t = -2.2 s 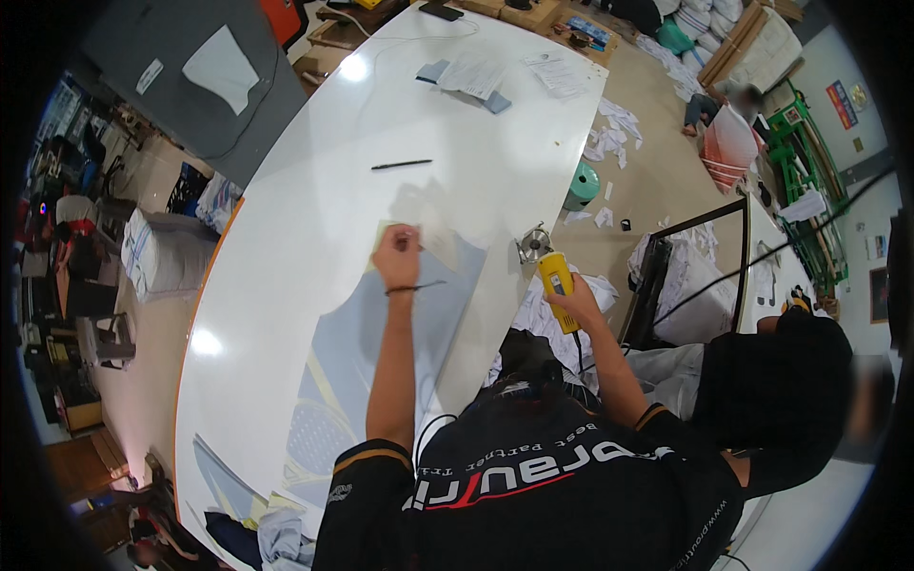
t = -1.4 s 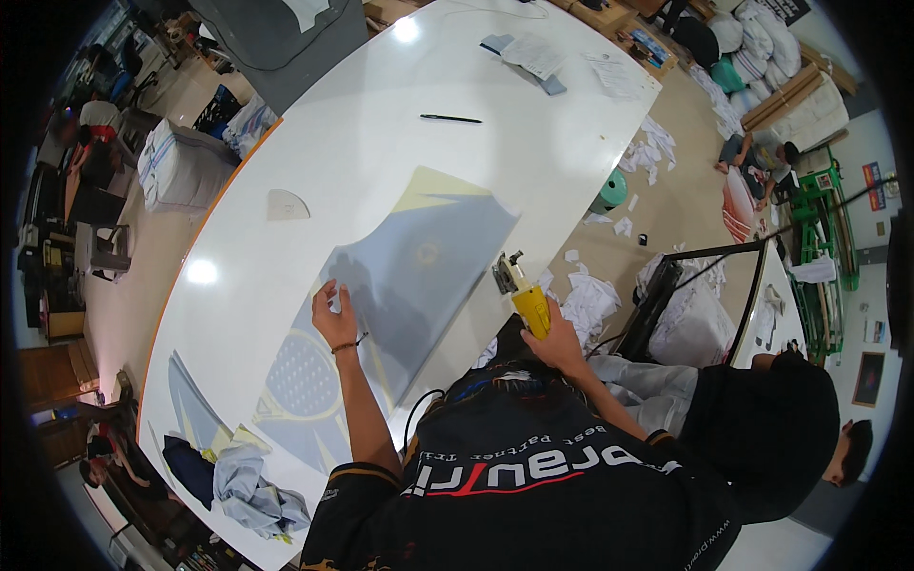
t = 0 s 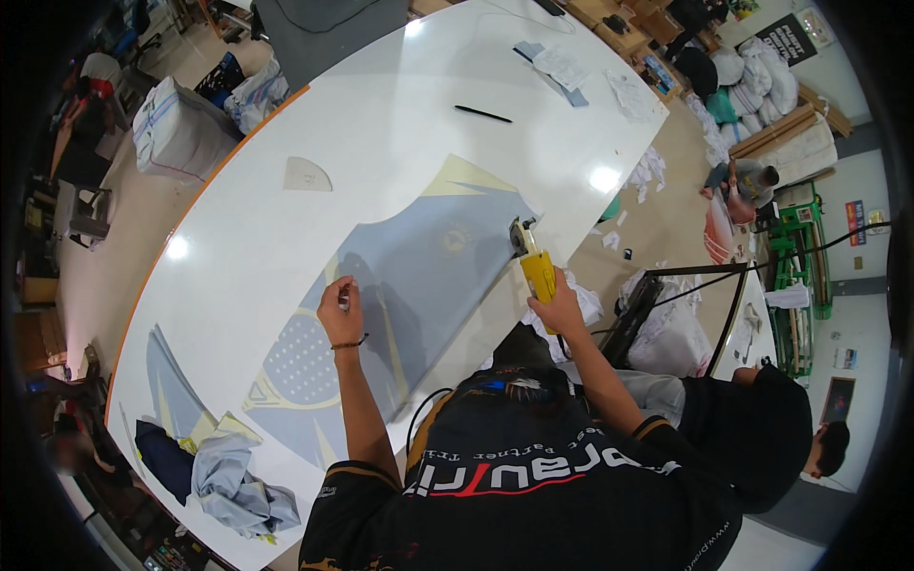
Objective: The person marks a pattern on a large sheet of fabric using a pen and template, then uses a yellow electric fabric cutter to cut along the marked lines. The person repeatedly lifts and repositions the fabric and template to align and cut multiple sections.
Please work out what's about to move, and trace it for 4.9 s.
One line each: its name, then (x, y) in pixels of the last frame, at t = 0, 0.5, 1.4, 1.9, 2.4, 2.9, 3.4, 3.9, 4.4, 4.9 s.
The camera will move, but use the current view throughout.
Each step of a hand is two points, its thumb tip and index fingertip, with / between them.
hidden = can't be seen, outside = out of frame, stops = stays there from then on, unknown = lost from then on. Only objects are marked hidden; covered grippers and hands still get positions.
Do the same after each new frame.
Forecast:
yellow electric fabric cutter: (536, 268) (528, 251) (540, 207) (567, 159) (569, 142) stops
translucent quarter-circle template: (304, 176) (304, 176) (304, 176) (304, 176) (304, 176) (305, 192) (416, 123) (600, 89) (607, 81) (618, 70)
black pen: (483, 114) (483, 114) (483, 114) (483, 114) (483, 114) (480, 138) (528, 122) (601, 116) (586, 109) (597, 107)
left hand: (351, 284)/(350, 279) (340, 282)/(338, 277) (318, 307)/(316, 302) (291, 376)/(278, 377) (318, 266)/(297, 266) (304, 207)/(276, 202) (385, 164)/(371, 149) (497, 165)/(489, 155) (386, 250)/(376, 243) (323, 420)/(316, 426)
right hand: (532, 299)/(551, 267) (518, 282)/(542, 262) (522, 218)/(544, 217) (562, 171)/(570, 169) (486, 133)/(492, 113) (473, 146)/(472, 141) (508, 127)/(501, 123) (580, 111)/(576, 117) (587, 112)/(587, 106) (504, 146)/(500, 137)

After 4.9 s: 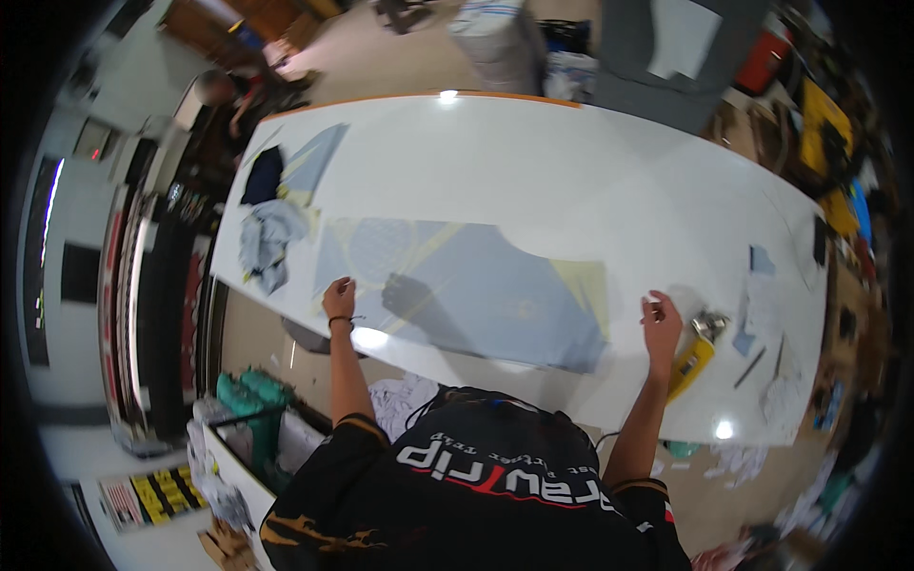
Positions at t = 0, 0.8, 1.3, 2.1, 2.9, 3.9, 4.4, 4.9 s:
navy and yellow jersey panel with pale reverse: (457, 290) (468, 278) (454, 287) (438, 207) (424, 189) (473, 237) (486, 232) (469, 227)
navy and yellow jersey panel with pale reverse: (270, 237) (270, 237) (270, 237) (270, 237) (270, 237) (270, 237) (276, 232) (219, 236)
left hand: (353, 281)/(347, 278) (351, 227)/(344, 227) (357, 258)/(346, 249) (270, 129)/(278, 121) (272, 242)/(274, 232) (338, 315)/(342, 309) (278, 254)/(267, 258) (181, 228)/(189, 221)
right hand: (647, 303)/(655, 294) (532, 293)/(539, 286) (360, 261)/(367, 267) (581, 119)/(568, 107) (600, 320)/(600, 315) (559, 374)/(566, 378) (532, 360)/(539, 357) (391, 305)/(401, 293)

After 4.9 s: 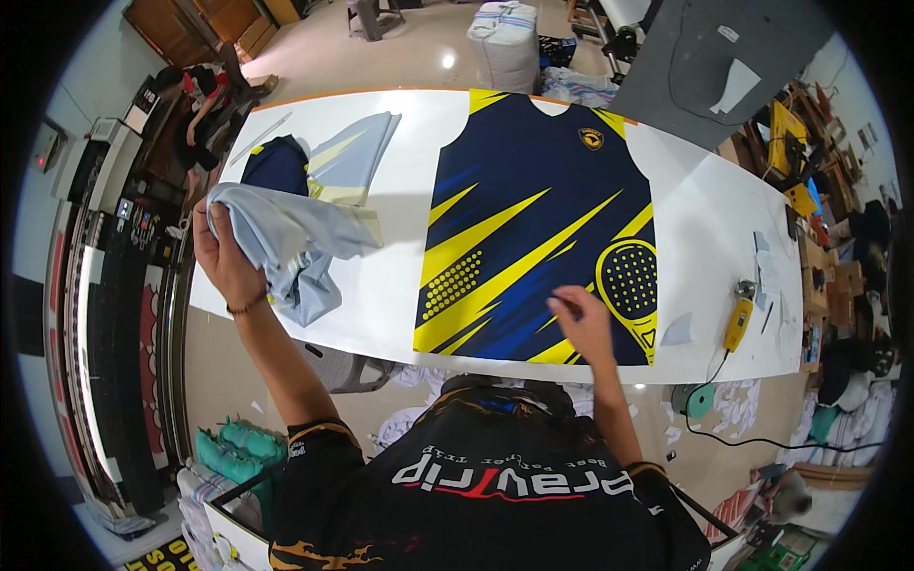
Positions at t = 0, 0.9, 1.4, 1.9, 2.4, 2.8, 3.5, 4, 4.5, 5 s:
navy and yellow jersey panel with pale reverse: (286, 228) (545, 259) (540, 266) (565, 280) (635, 209) (697, 227) (567, 152) (600, 154) (549, 205) (547, 236)
left hand: (213, 209)/(225, 200) (456, 230)/(456, 228) (493, 225)/(472, 223) (561, 233)/(568, 229) (657, 274)/(637, 220) (617, 215)/(586, 179) (400, 26)/(400, 16) (347, 186)/(352, 162) (420, 267)/(412, 259) (404, 304)/(402, 299)
right hand: (551, 308)/(557, 294) (564, 327)/(559, 325) (586, 314)/(579, 316) (591, 281)/(611, 216) (722, 113)/(696, 79) unknown

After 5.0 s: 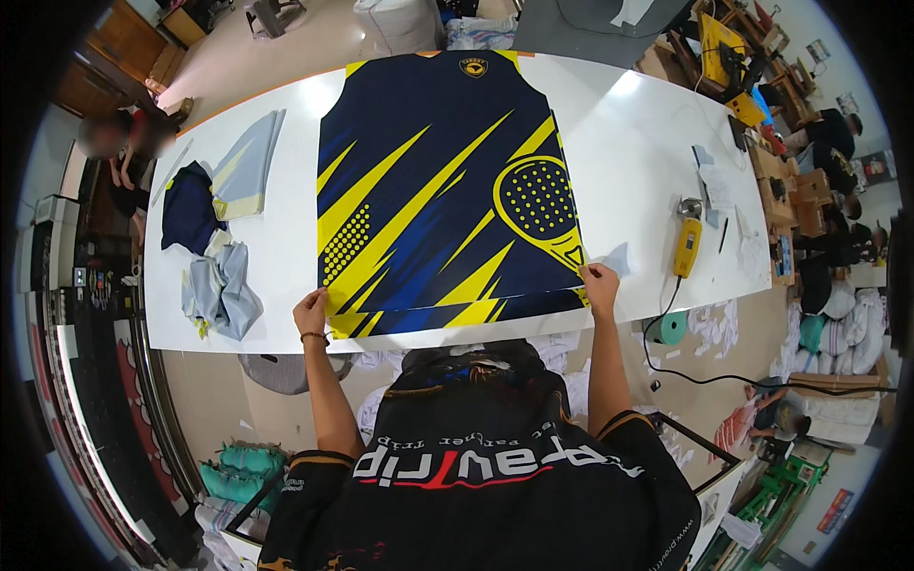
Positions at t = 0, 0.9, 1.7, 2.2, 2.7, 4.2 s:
navy and yellow jersey panel with pale reverse: (446, 193) (425, 220) (410, 209) (390, 245) stops
navy and yellow jersey panel with pale reverse: (224, 293) (224, 293) (223, 291) (169, 282) (253, 183) (400, 193)
left hand: (324, 294)/(323, 289) (327, 319)/(324, 315) (261, 308)/(246, 317) (115, 286)/(117, 279) (56, 159)/(66, 121) (469, 279)/(462, 279)
right hand: (582, 267)/(585, 269) (593, 285)/(595, 283) (596, 279)/(601, 278) (503, 247)/(505, 241) (358, 242)/(347, 199) (484, 267)/(486, 263)

